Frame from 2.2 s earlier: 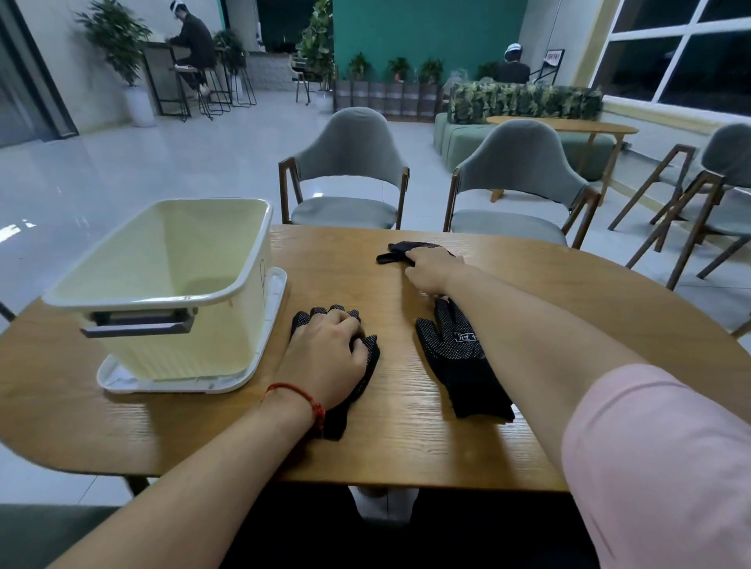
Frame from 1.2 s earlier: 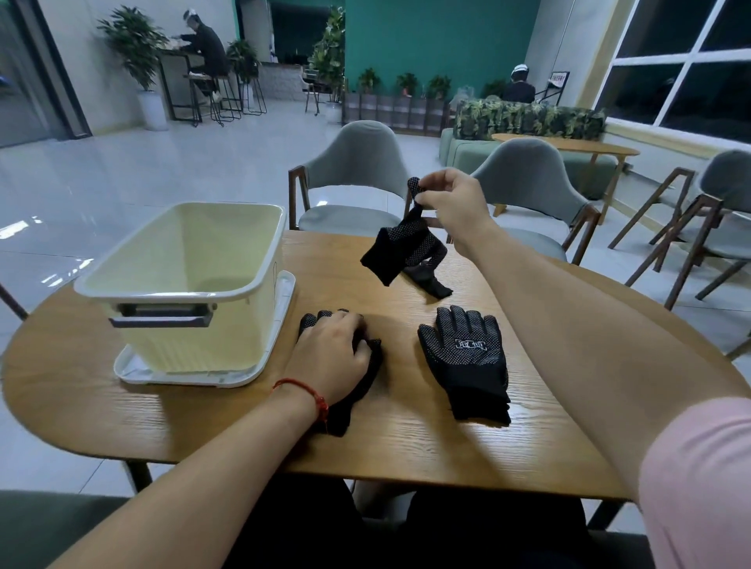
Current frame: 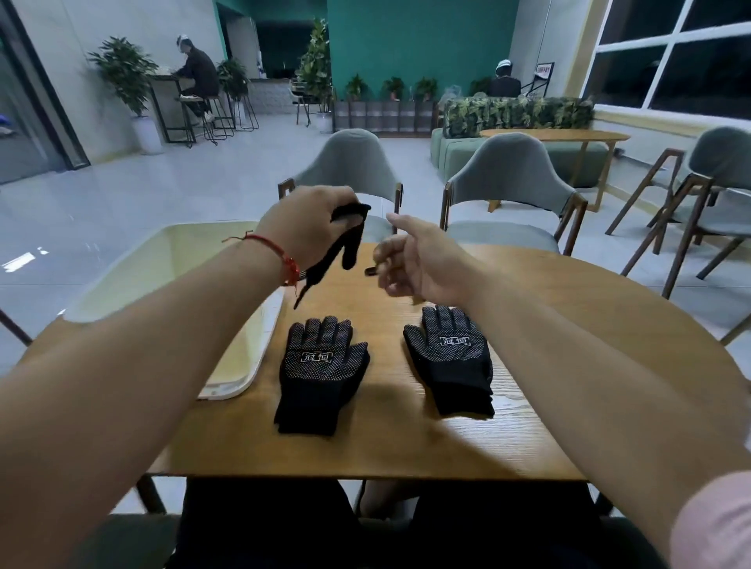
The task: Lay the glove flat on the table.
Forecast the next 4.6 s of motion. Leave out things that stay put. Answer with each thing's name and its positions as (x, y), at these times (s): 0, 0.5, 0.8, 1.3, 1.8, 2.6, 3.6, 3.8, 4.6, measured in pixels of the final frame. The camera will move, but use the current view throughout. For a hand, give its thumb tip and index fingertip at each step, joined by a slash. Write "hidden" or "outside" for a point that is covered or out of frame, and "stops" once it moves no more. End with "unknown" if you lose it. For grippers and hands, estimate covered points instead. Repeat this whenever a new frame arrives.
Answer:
black dotted glove: (340, 241) (364, 265) (337, 282) (323, 312) (316, 343) (313, 366) stops
black dotted glove: (391, 280) (391, 280) (391, 280) (391, 280) (391, 280) (391, 280) (391, 280) (373, 274) (335, 276)
left hand: (358, 213)/(362, 214) (333, 273)/(357, 262) (335, 320)/(344, 292) (289, 352)/(304, 306) (282, 391)/(300, 377) (285, 405)/(297, 384) (302, 402)/(298, 397) (299, 393)/(298, 397) (300, 394)/(296, 397)
right hand: (384, 221)/(375, 262) (369, 230)/(319, 264) (346, 262)/(308, 276) (342, 288)/(294, 300) (353, 273)/(318, 301) (335, 267)/(333, 269) (401, 285)/(389, 283) (411, 304)/(402, 292) (385, 239)/(371, 222)

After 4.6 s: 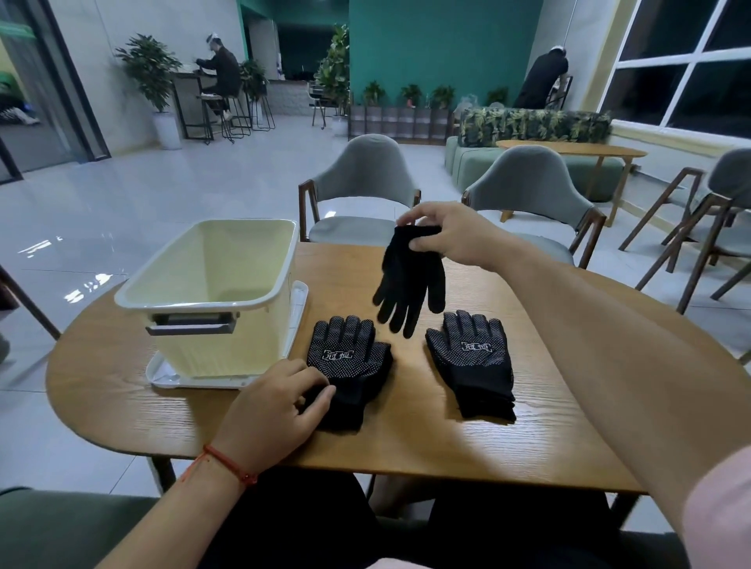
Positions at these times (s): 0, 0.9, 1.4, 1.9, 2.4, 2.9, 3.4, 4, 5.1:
black dotted glove: (410, 277) (367, 262) (327, 351) (341, 357) (343, 359) (339, 367) (360, 366) (363, 362) (372, 294)
black dotted glove: (474, 360) (474, 360) (474, 360) (474, 360) (474, 360) (474, 360) (475, 363) (471, 361) (451, 293)
stack of black dotted gloves: hidden hidden hidden hidden hidden hidden (358, 386) (362, 383) (374, 289)
stack of black dotted gloves: hidden hidden hidden hidden hidden hidden (471, 383) (468, 383) (456, 321)
left hand: (331, 389)/(326, 392) (337, 400)/(353, 388) (339, 401)/(356, 387) (322, 393)/(321, 388) (311, 392)/(325, 372) (290, 377)/(313, 381) (376, 341)/(358, 317) (391, 347)/(376, 320) (393, 300)/(395, 277)
right hand: (415, 244)/(403, 227) (377, 225)/(362, 224) (346, 347)/(331, 344) (350, 376)/(338, 365) (344, 385)/(332, 375) (378, 388)/(341, 368) (442, 330)/(450, 311) (434, 339)/(449, 313) (424, 298)/(423, 275)

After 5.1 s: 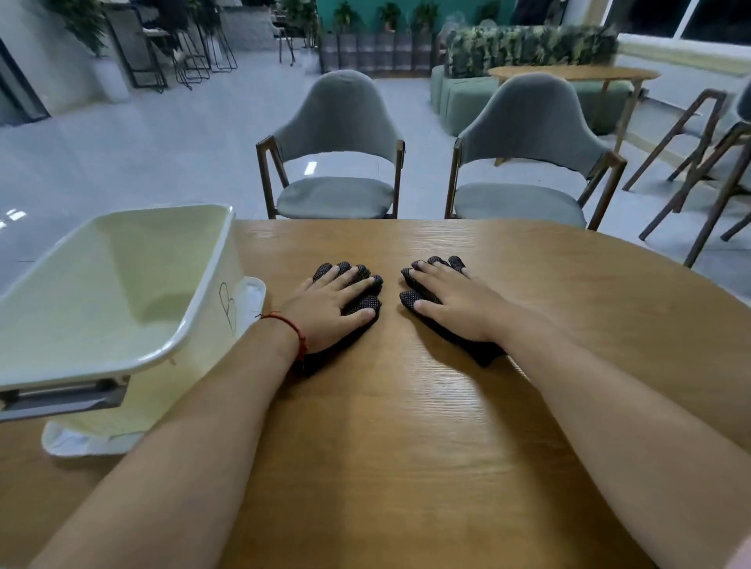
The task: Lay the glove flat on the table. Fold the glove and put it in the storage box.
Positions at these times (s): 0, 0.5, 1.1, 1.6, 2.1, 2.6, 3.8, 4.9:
black dotted glove: (344, 307) (347, 258) (353, 226) (342, 223) (367, 225) (396, 261) stops
black dotted glove: (449, 307) (431, 251) (419, 207) (419, 207) (419, 207) (424, 206) (380, 182) (393, 231)
stack of black dotted gloves: (338, 325) (342, 272) hidden hidden hidden hidden hidden hidden
stack of black dotted gloves: (455, 326) (438, 272) hidden hidden hidden hidden hidden hidden
left hand: (373, 309)/(375, 274) (370, 257)/(371, 232) (368, 214)/(362, 212) (329, 245)/(330, 238) (374, 245)/(380, 245) (388, 272)/(390, 267) (401, 290)/(393, 257) (397, 285)/(377, 259)
right hand: (414, 300)/(411, 267) (406, 251)/(401, 228) (417, 192)/(412, 192) (440, 234)/(437, 227) (439, 232)/(436, 227) (448, 232)/(444, 236) (403, 196)/(397, 171) (406, 266)/(396, 257)

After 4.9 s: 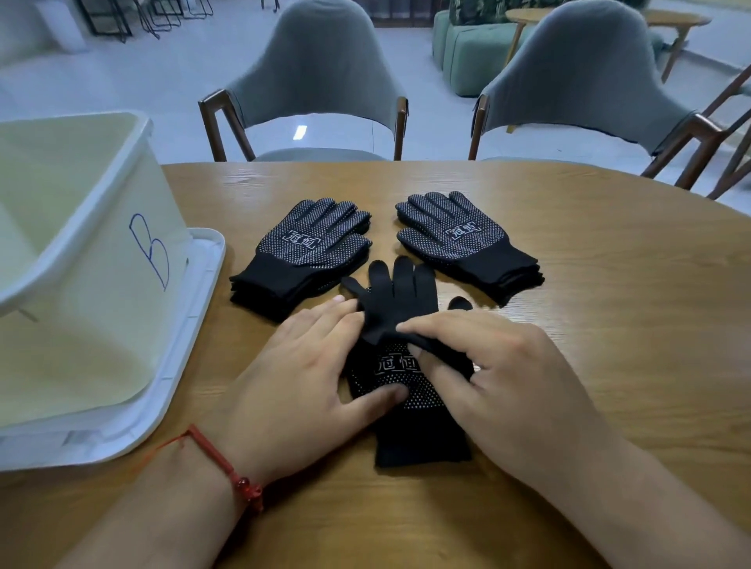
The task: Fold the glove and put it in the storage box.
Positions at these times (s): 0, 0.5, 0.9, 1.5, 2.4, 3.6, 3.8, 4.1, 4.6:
black dotted glove: (401, 319) (397, 329) (406, 343) (404, 363) (406, 356) (415, 383) stops
left hand: (404, 387)/(366, 313) (384, 381)/(364, 308) (374, 384)/(364, 309) (357, 368)/(335, 266) (383, 428)/(399, 401) (386, 387)/(382, 336) (388, 367)/(366, 330) (391, 358)/(401, 357) (407, 417)/(403, 391)
right hand: (423, 350)/(403, 330) (430, 368)/(397, 346) (435, 389)/(397, 377) (446, 442)/(393, 393) (425, 421)/(429, 409) (431, 378)/(425, 299) (429, 375)/(425, 301) (425, 381)/(422, 329) (439, 361)/(407, 367)

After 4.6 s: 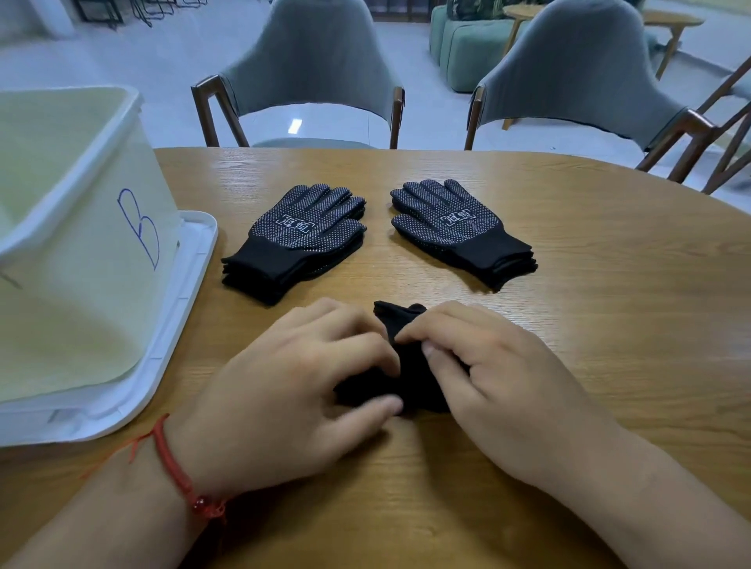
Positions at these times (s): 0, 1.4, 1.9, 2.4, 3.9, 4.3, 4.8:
black dotted glove: (406, 361) (387, 338) (382, 343) (348, 310) (31, 198) (73, 226) (106, 229)
black dotted glove: (406, 354) (387, 333) (382, 338) (350, 304) (32, 198) (74, 226) (106, 229)
left hand: (399, 394)/(395, 370) (363, 317)/(372, 293) (306, 331)/(364, 332) (349, 310)/(314, 255) outside outside outside
right hand: (432, 341)/(400, 347) (449, 353)/(433, 300) (465, 336)/(428, 317) (363, 304)/(406, 292) (25, 165)/(40, 180) (60, 184)/(79, 195) (67, 215)/(77, 230)

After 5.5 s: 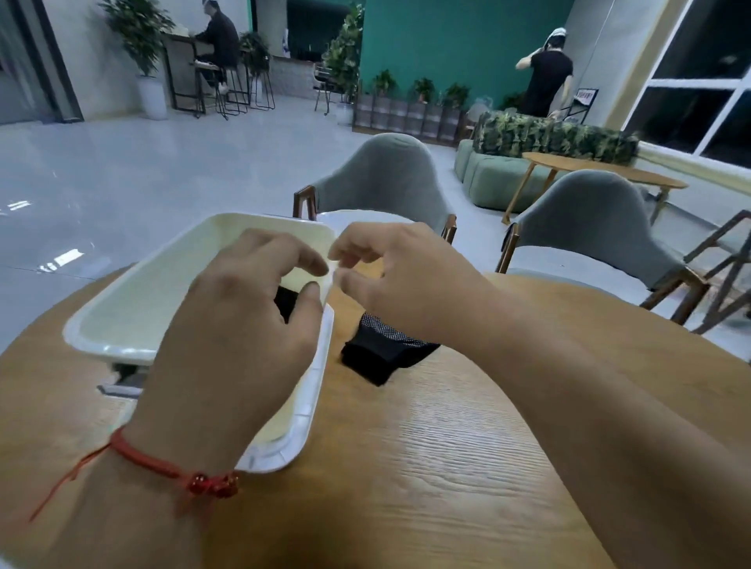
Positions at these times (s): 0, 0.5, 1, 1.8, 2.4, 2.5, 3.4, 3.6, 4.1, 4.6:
black dotted glove: (385, 344) (385, 344) (415, 329) (518, 419) (529, 443) stops
black dotted glove: (549, 352) (549, 352) (549, 352) (552, 344) (556, 357) (548, 360) (536, 324) (536, 361) (533, 396) (539, 405)
left hand: (313, 288)/(327, 273) (432, 344)/(444, 331) (399, 381)/(409, 360) (516, 470)/(517, 463) (495, 463)/(477, 420) (496, 463)/(477, 411) (493, 459)/(477, 402) (493, 458)/(473, 400) (491, 456)/(459, 391) (491, 456)/(470, 388)
right hand: (337, 268)/(332, 258) (506, 330)/(496, 325) (530, 374)/(515, 359) (517, 379)/(508, 355) (550, 365)/(547, 330) (539, 367)/(538, 346) (528, 312)/(521, 278) (510, 367)/(505, 331) (514, 423)/(522, 431) (520, 438)/(489, 414)

